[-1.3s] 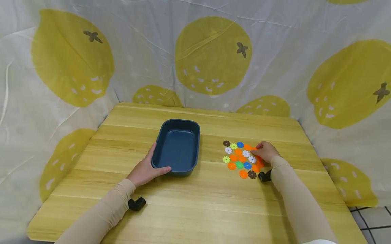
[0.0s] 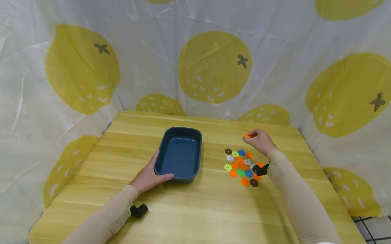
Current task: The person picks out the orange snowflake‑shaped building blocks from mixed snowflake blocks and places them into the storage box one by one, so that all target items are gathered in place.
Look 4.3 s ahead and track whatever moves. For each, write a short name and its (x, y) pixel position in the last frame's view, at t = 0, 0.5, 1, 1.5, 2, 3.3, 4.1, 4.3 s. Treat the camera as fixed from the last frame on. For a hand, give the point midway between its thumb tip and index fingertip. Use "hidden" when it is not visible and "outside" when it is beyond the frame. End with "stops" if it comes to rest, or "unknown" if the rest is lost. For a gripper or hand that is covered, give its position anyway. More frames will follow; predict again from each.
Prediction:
orange snowflake block: (246, 136) (228, 123) (208, 118) (188, 119) (174, 125) hidden hidden (173, 146)
right hand: (243, 138) (225, 124) (204, 121) (184, 122) (170, 128) (169, 144) (168, 145) (167, 140)

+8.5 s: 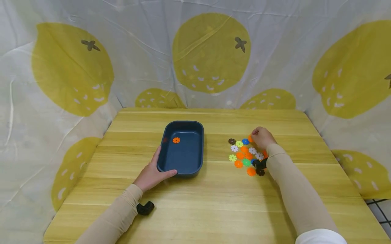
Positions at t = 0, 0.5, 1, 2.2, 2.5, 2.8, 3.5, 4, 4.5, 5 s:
orange snowflake block: (251, 138) (241, 127) (225, 122) (182, 129) (179, 132) (178, 136) (180, 140) stops
right hand: (248, 136) (238, 125) (222, 119) (179, 127) (175, 131) (174, 135) (176, 138) (176, 135) (182, 127) (204, 124)

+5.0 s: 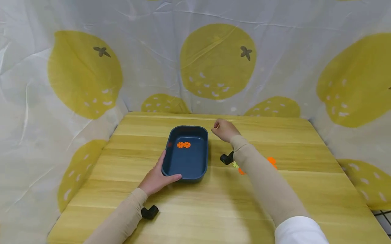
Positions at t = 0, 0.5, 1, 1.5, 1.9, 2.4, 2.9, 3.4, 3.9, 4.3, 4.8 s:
orange snowflake block: (271, 161) (271, 161) (271, 161) (272, 160) (272, 160) (272, 159) (271, 158) (268, 148) (251, 133) (230, 126) (202, 126)
right hand: (209, 129) (243, 140) (264, 156) (268, 162) (269, 163) (270, 162) (270, 159) (267, 147) (251, 133) (229, 125) (201, 126)

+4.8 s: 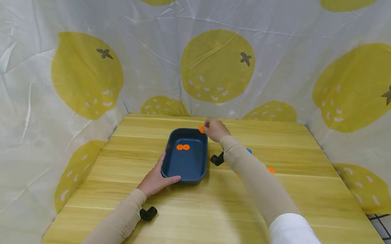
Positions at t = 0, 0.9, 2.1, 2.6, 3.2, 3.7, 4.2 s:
orange snowflake block: (202, 129) (182, 139) (180, 148) stops
right hand: (201, 129) (180, 139) (177, 146) (178, 146) (178, 139) (190, 133) (215, 136)

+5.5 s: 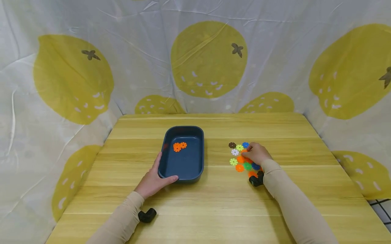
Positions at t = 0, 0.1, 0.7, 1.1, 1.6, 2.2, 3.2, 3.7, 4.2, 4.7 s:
orange snowflake block: (244, 152) (244, 152) (244, 152) (245, 151) (243, 143) (229, 129) (190, 129) (179, 137) (179, 143) (180, 149)
right hand: (241, 154) (241, 154) (242, 153) (243, 151) (241, 142) (226, 128) (187, 128) (175, 136) (176, 142) (176, 144)

